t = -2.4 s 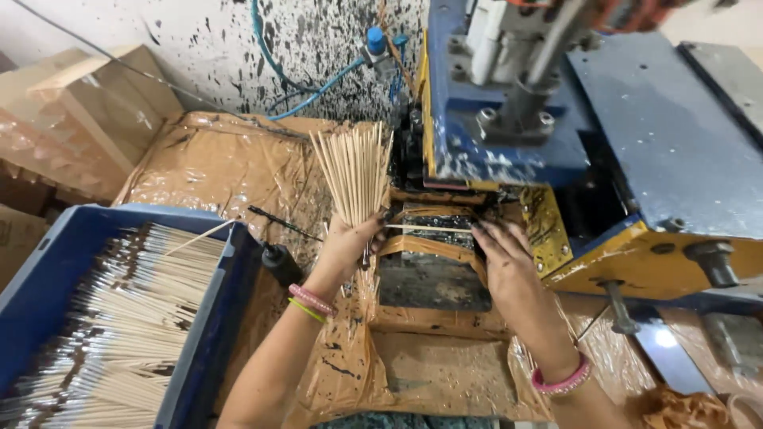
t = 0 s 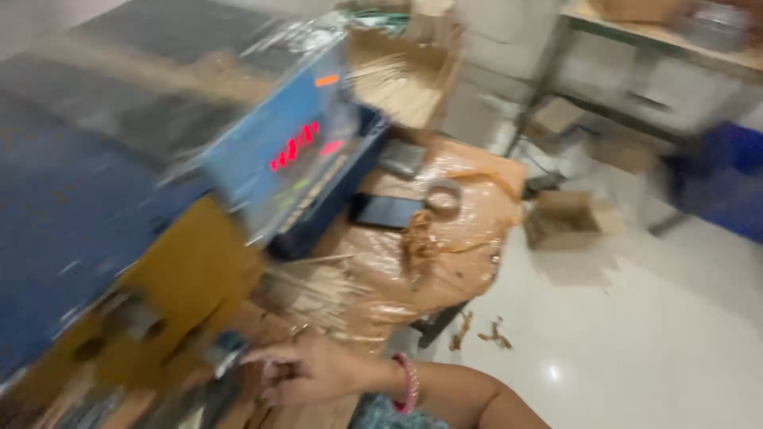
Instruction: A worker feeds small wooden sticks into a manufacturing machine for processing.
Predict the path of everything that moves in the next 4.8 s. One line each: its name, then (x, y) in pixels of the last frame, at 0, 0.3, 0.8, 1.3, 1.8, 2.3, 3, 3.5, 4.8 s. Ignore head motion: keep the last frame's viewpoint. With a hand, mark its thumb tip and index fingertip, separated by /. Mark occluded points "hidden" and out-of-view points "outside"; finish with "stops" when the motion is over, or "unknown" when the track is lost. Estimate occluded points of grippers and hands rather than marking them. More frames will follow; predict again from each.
thin wooden stick: hidden hidden hidden hidden (246, 424) (173, 417) hidden hidden hidden
right hand: (274, 384)/(248, 351) (234, 364)/(213, 369) (257, 354)/(244, 352) (334, 326)/(324, 321) (295, 370)/(270, 377) (249, 356)/(224, 356) (378, 340)/(371, 325) (226, 370)/(188, 385) (307, 405)/(285, 404)

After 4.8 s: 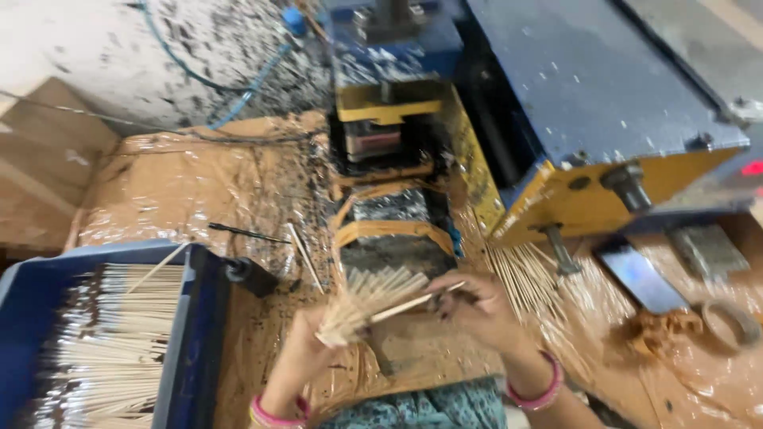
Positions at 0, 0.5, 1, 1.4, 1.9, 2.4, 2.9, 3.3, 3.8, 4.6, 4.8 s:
bundle of thin wooden sticks: (364, 305) (294, 178) (270, 227) (352, 337) (282, 269) (283, 341) (343, 308) (250, 219) (298, 176) (358, 295) (279, 187)
thin wooden stick: (414, 303) (379, 212) (386, 230) hidden hidden hidden hidden hidden hidden hidden hidden
thin wooden stick: hidden hidden hidden hidden hidden hidden (408, 295) (368, 228) (372, 209) hidden hidden
thin wooden stick: hidden hidden hidden hidden hidden hidden hidden hidden hidden (420, 276) (381, 215)
left hand: (339, 322)/(353, 306) (326, 213)/(333, 209) (302, 260)/(309, 252) (342, 352)/(350, 342) (313, 292)/(314, 277) (303, 358)/(306, 351) (349, 334)/(355, 313) (306, 238)/(307, 232) (337, 204)/(337, 208) (347, 317)/(355, 297) (309, 225)/(315, 211)
right hand: (442, 304)/(434, 288) (440, 218)/(419, 199) (460, 239)/(448, 226) (494, 323)/(482, 292) (417, 306)/(400, 280) (542, 339)/(526, 331) (460, 281)/(451, 272) (420, 222)/(411, 215) (459, 228)/(456, 230) (457, 269)/(452, 246) (428, 222)/(417, 210)

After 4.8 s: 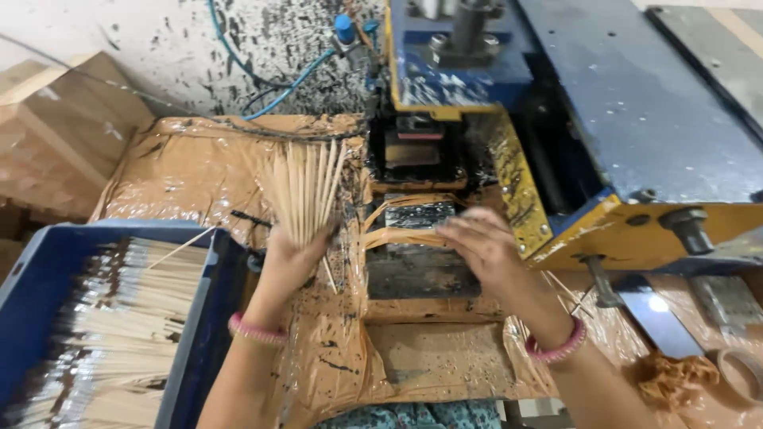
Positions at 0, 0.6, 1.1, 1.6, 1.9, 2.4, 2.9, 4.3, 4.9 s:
bundle of thin wooden sticks: (303, 197) (320, 179) (341, 311) (312, 172) (327, 184) (259, 283) (376, 299) (390, 372) (327, 174)
thin wooden stick: (403, 236) (388, 226) hidden hidden hidden hidden hidden hidden hidden
left hand: (328, 237)/(335, 224) (352, 219)/(360, 217) (339, 338)/(350, 334) (334, 214)/(338, 219) (352, 216)/(353, 223) (300, 304)/(309, 309) (371, 330)/(376, 322) (363, 372)/(368, 359) (344, 212)/(348, 213)
right hand: (451, 248)/(441, 235) (472, 244)/(472, 241) (513, 326)/(512, 294) (456, 239)/(433, 221) (465, 255)/(454, 233) (545, 310)/(541, 294) (490, 318)/(482, 305) (476, 354)/(466, 335) (456, 236)/(439, 213)

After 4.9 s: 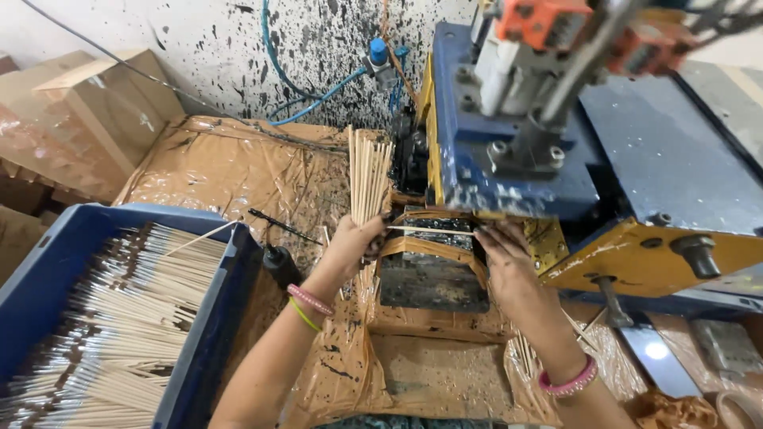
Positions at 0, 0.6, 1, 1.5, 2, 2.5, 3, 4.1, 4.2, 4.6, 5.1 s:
bundle of thin wooden sticks: (368, 181) (299, 268) (414, 332) (372, 184) (342, 251) (414, 382) (359, 177) (406, 301) (369, 240) (366, 175) (342, 275)
thin wooden stick: hidden hidden (471, 331) (437, 232) (436, 249) hidden hidden hidden hidden hidden hidden
thin wooden stick: hidden hidden hidden hidden hidden (458, 355) (425, 227) hidden hidden hidden hidden
thin wooden stick: hidden hidden hidden hidden hidden hidden hidden (470, 323) (439, 285) (434, 227) (461, 268)
left hand: (380, 219)/(383, 221) (323, 291)/(327, 289) (387, 348)/(394, 339) (386, 222)/(385, 231) (356, 276)/(361, 267) (394, 375)/(393, 362) (376, 220)/(377, 225) (390, 329)/(393, 321) (377, 281)/(382, 280) (383, 218)/(382, 223) (352, 295)/(359, 285)
right hand: (490, 256)/(476, 232) (561, 330)/(562, 312) (500, 337)/(496, 317) (495, 252)/(478, 228) (511, 281)/(503, 262) (501, 357)/(496, 331) (487, 252)/(468, 228) (511, 331)/(508, 316) (501, 299)/(498, 285) (494, 252)/(480, 231) (535, 297)/(529, 279)

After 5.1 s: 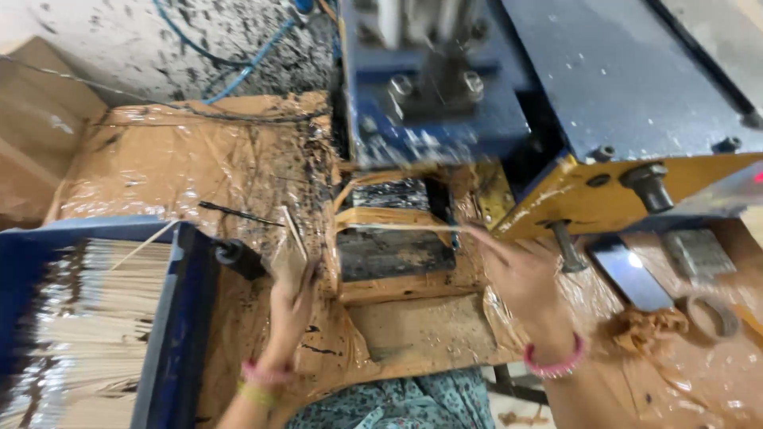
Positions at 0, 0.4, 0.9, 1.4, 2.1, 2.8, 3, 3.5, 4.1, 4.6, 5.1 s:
bundle of thin wooden sticks: (290, 260) (355, 340) (262, 150) (290, 162) (340, 266) (284, 150) (258, 182) (382, 313) (287, 136) (288, 245) (370, 301)
thin wooden stick: hidden hidden (358, 188) (383, 193) hidden hidden hidden hidden hidden hidden hidden
thin wooden stick: hidden hidden hidden hidden (405, 265) (356, 190) (379, 198) hidden hidden hidden hidden
thin wooden stick: hidden hidden hidden hidden hidden hidden hidden (428, 293) (371, 182) (401, 212) hidden
left hand: (306, 277)/(311, 265) (344, 340)/(339, 335) (304, 192)/(308, 198) (327, 206)/(331, 208) (335, 293)/(342, 288) (320, 186)/(318, 199) (298, 221)/(304, 212) (355, 321)/(354, 308) (320, 186)/(317, 197) (302, 272)/(306, 251) (357, 319)/(353, 314)
right hand: (486, 241)/(476, 224) (470, 312)/(461, 277) (434, 195)/(406, 179) (446, 206)/(436, 198) (448, 266)/(437, 251) (438, 197)/(431, 183) (468, 216)/(460, 200) (466, 291)/(454, 266) (438, 193)/(416, 176) (483, 222)/(471, 203) (446, 286)/(438, 269)

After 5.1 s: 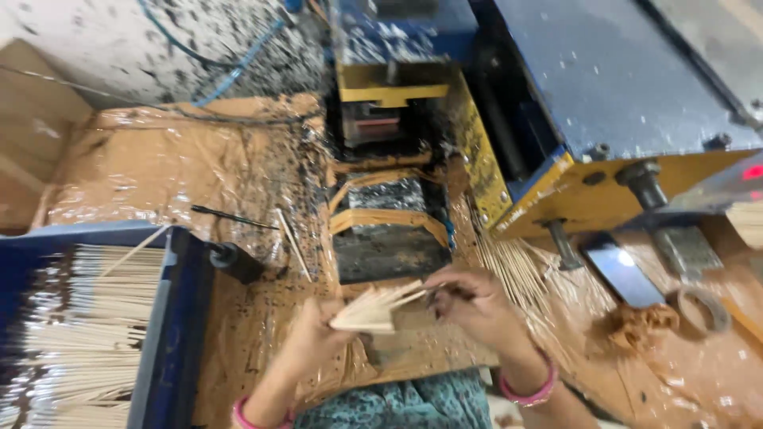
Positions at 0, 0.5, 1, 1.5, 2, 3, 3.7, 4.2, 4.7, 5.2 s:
bundle of thin wooden sticks: (367, 311) (289, 140) (263, 192) (367, 294) (303, 142) (377, 301) (290, 145) (233, 285) (312, 172) (304, 141)
thin wooden stick: (405, 299) (370, 187) (397, 211) hidden hidden hidden hidden hidden hidden hidden
thin wooden stick: hidden hidden hidden (403, 294) (375, 190) hidden hidden hidden hidden hidden
thin wooden stick: hidden hidden hidden hidden hidden (410, 284) (353, 192) hidden hidden hidden
thin wooden stick: hidden hidden hidden hidden hidden hidden hidden hidden (386, 216) (359, 189)
left hand: (353, 329)/(349, 324) (314, 186)/(312, 198) (292, 231)/(298, 237) (344, 313)/(341, 307) (319, 187)/(319, 202) (355, 310)/(354, 302) (315, 185)/(325, 174) (275, 295)/(282, 287) (323, 217)/(322, 235) (325, 182)/(328, 200)
right hand: (445, 298)/(437, 280) (431, 195)/(412, 176) (477, 235)/(467, 217) (447, 287)/(440, 271) (438, 202)/(416, 182) (438, 289)/(429, 264) (434, 207)/(423, 198) (521, 270)/(520, 252) (444, 223)/(432, 208) (435, 201)/(419, 172)

